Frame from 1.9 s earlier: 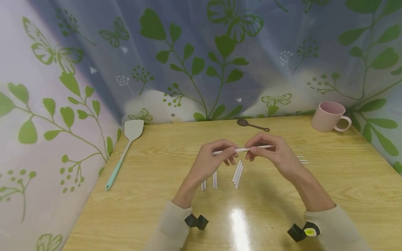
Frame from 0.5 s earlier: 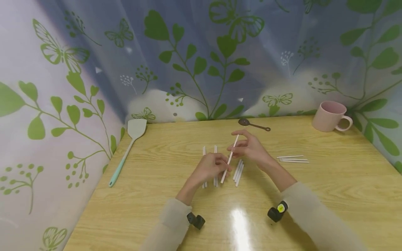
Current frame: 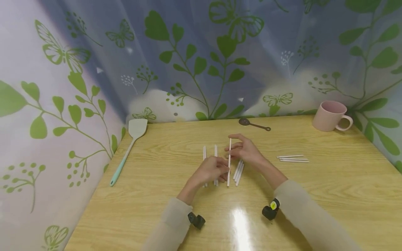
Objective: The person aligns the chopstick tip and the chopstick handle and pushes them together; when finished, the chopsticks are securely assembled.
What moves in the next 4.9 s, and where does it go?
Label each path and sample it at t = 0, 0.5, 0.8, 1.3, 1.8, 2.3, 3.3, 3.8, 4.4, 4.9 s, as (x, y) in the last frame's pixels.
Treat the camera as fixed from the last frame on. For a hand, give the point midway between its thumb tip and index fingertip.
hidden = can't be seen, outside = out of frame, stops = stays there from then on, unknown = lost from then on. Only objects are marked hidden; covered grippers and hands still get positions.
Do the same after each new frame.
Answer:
white assembled chopstick: (229, 162) (225, 167) (223, 168) (223, 167) (227, 158) stops
white chopstick handle: (240, 175) (240, 175) (240, 175) (240, 175) (240, 175) (240, 175) (249, 180) (253, 189) (256, 170) (245, 152)
white tapered chopstick tip: (294, 161) (294, 161) (294, 161) (294, 161) (294, 161) (293, 162) (292, 163) (293, 165) (291, 151) (282, 136)
left hand: (228, 166) (225, 159) (225, 157) (225, 155) (229, 155) (240, 162) (249, 175) (250, 186) (253, 169) (246, 150)
right hand: (228, 142) (226, 145) (227, 144) (228, 144) (245, 143) (271, 146) (287, 156) (288, 164) (285, 150) (277, 131)

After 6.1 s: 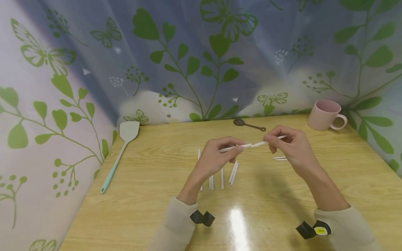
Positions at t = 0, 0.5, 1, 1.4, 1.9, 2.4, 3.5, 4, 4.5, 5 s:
white chopstick handle: (236, 148) (236, 149) (233, 147) (231, 149) (232, 150) (231, 150) (231, 149) (236, 157) (235, 171) (229, 176)
white tapered chopstick tip: (269, 142) (268, 142) (266, 141) (267, 146) (265, 146) (263, 147) (261, 146) (263, 144) (250, 142) (234, 148)
left hand: (242, 146) (244, 147) (242, 145) (241, 147) (243, 148) (243, 149) (240, 144) (238, 150) (239, 156) (229, 162)
right hand: (262, 138) (262, 137) (259, 138) (257, 145) (253, 147) (250, 148) (251, 146) (253, 144) (244, 136) (230, 141)

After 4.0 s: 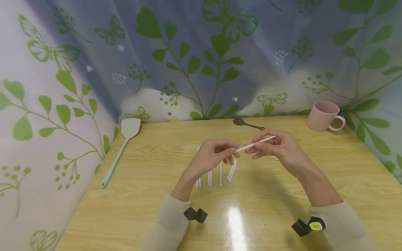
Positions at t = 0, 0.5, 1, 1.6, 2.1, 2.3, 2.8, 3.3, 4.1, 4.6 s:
white chopstick handle: (234, 152) (233, 167) (227, 172) (226, 174) (224, 177) stops
white chopstick handle: (233, 172) (233, 172) (233, 172) (233, 172) (233, 172) (233, 172) (233, 172) (233, 172) (239, 172) (245, 165)
white chopstick handle: (231, 170) (231, 170) (231, 170) (231, 170) (231, 170) (231, 170) (231, 170) (231, 170) (238, 168) (244, 163)
white tapered chopstick tip: (261, 142) (255, 146) (235, 150) (228, 152) (221, 156) stops
left hand: (237, 148) (237, 154) (228, 160) (225, 157) (219, 155) (218, 155) (219, 155) (230, 162) (240, 167) (240, 163)
right hand: (251, 142) (243, 135) (230, 139) (227, 142) (226, 142) (226, 142) (227, 141) (251, 141) (285, 147) (283, 149)

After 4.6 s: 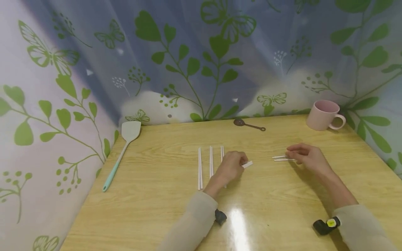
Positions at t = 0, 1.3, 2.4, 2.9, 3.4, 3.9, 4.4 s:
white chopstick handle: (246, 166) (247, 174) (237, 155) (232, 146) (228, 141) (229, 143) (232, 145)
white tapered chopstick tip: (288, 160) (284, 162) (288, 150) (269, 137) (262, 136) (260, 138) (262, 140)
left hand: (241, 163) (242, 172) (236, 155) (234, 146) (235, 140) (238, 141) (241, 144)
right hand: (284, 149) (283, 157) (282, 148) (264, 137) (253, 138) (252, 140) (251, 142)

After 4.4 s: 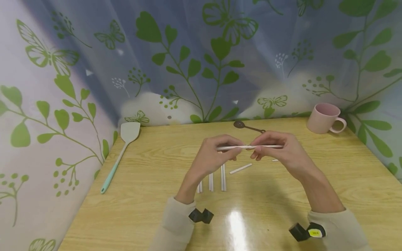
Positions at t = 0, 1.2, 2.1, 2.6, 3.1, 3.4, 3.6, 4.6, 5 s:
white chopstick handle: (232, 148) (236, 148) (237, 146) (231, 145) (236, 145) (236, 160) (236, 171) (243, 182) (237, 181)
white chopstick handle: (241, 169) (241, 169) (241, 169) (241, 169) (239, 168) (244, 175) (253, 180) (262, 184) (262, 181)
white tapered chopstick tip: (265, 146) (266, 147) (266, 146) (261, 146) (253, 130) (243, 137) (239, 147) (240, 160) (236, 156)
left hand: (241, 147) (244, 148) (244, 149) (235, 144) (238, 149) (240, 155) (237, 164) (235, 165) (233, 161)
right hand: (252, 145) (251, 147) (252, 146) (240, 156) (239, 165) (241, 168) (248, 169) (255, 173) (269, 160)

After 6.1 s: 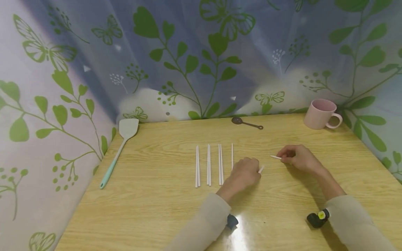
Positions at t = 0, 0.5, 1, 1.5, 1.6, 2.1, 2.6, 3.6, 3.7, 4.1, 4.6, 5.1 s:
white chopstick handle: (259, 174) (248, 162) (223, 155) (216, 149) (213, 148) (210, 148) (211, 148) (212, 150) (212, 150) (213, 151) stops
white tapered chopstick tip: (281, 158) (280, 155) (260, 151) (244, 143) (241, 142) (242, 143) (242, 144) (243, 145) stops
left hand: (253, 174) (247, 162) (225, 152) (221, 147) (219, 147) (219, 145) (220, 146) (221, 149) (221, 149) (222, 149) (224, 149) (225, 151)
right hand: (275, 156) (273, 153) (254, 149) (237, 144) (234, 143) (235, 143) (235, 145) (232, 147) stops

